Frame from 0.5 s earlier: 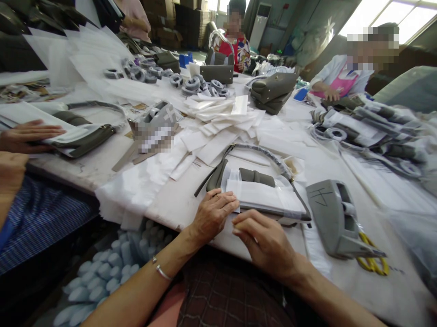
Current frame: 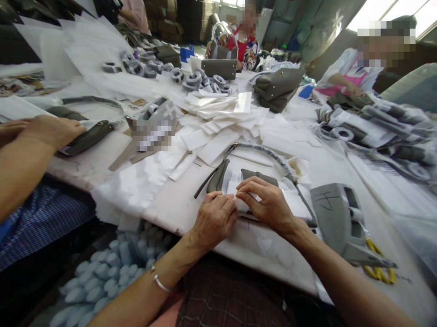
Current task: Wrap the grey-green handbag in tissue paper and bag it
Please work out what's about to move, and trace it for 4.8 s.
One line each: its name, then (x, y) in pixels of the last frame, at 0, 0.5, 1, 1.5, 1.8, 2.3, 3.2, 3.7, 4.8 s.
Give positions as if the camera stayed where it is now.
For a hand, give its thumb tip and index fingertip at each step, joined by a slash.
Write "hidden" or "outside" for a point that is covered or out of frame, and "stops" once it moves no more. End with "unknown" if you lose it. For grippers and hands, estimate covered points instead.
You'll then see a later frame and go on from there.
left hand: (235, 209)/(238, 209) (231, 200)/(232, 204) (242, 214)/(247, 208) (239, 216)/(246, 203) (237, 215)/(246, 203) (234, 210)/(244, 200) (237, 210)/(245, 200) (235, 212)/(242, 201) (235, 209)/(240, 198)
right hand: (239, 193)/(239, 198) (232, 186)/(232, 190) (232, 187)/(233, 191) (272, 177)/(269, 174) (361, 207)/(360, 206) (366, 224)/(363, 233) (383, 279)/(381, 285) (283, 237)/(287, 245) (231, 190)/(234, 183)

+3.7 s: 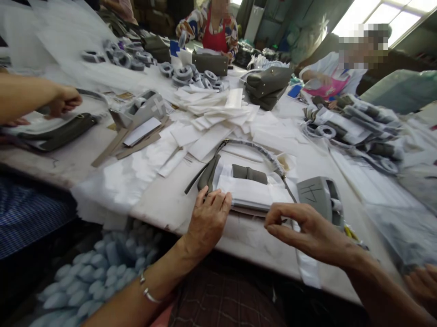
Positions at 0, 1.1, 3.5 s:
right hand: (268, 227)/(273, 234) (221, 185)/(224, 178) (213, 171)/(216, 158)

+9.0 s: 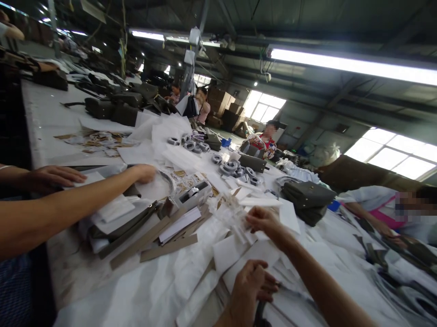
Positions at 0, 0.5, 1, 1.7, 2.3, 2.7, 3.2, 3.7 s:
brown hang tag with string: hidden (221, 243) (221, 243) (251, 291) (238, 287) (240, 276) (243, 264) (246, 252)
small clear plastic sleeve: (238, 218) (260, 306) hidden hidden hidden outside outside outside
left hand: (260, 264)/(267, 267) (256, 261)/(261, 268) outside outside/(291, 281) outside/(284, 276) (249, 253)/(274, 257) (261, 264)/(280, 264) (272, 278)/(280, 281)
right hand: (251, 213)/(256, 217) (265, 296)/(269, 300) (287, 313)/(272, 303) (301, 324)/(290, 305) (285, 326)/(272, 312) (282, 326)/(272, 309) (271, 316)/outside outside

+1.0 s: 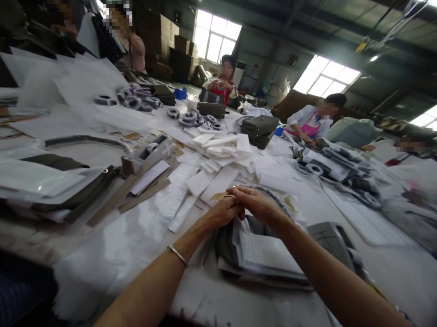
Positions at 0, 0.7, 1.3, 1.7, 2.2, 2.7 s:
brown hang tag with string: (217, 197) (216, 196) (208, 198) (208, 192) (209, 184) (210, 176)
small clear plastic sleeve: hidden hidden hidden (221, 210) (233, 211) (245, 212)
left hand: (245, 206)/(243, 216) (243, 204)/(239, 179) (236, 206)/(235, 179) (206, 172)/(226, 170) (216, 175)/(230, 172) (224, 181)/(231, 181)
right hand: (233, 192)/(227, 194) (241, 194)/(237, 190) (234, 201)/(227, 198) (230, 200)/(226, 196) (226, 199)/(231, 204) (245, 197)/(247, 197)

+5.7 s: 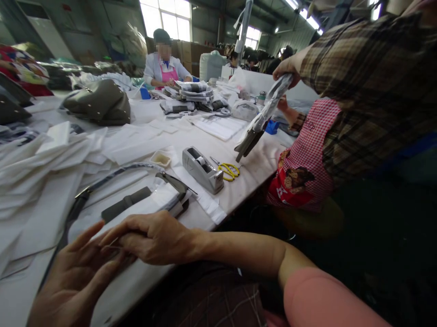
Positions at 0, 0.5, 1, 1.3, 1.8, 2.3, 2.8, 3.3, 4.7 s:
brown hang tag with string: hidden hidden (128, 274) (137, 260) (109, 221) (107, 205) (107, 208) hidden (36, 226)
right hand: (117, 246)/(97, 252) (115, 249)/(127, 237) (96, 256)/(99, 254) (92, 231)/(107, 236) (50, 224)/(63, 220) (72, 224)/(78, 218) (62, 221)/(73, 220) (31, 216)/(35, 213) (42, 227)/(46, 225)

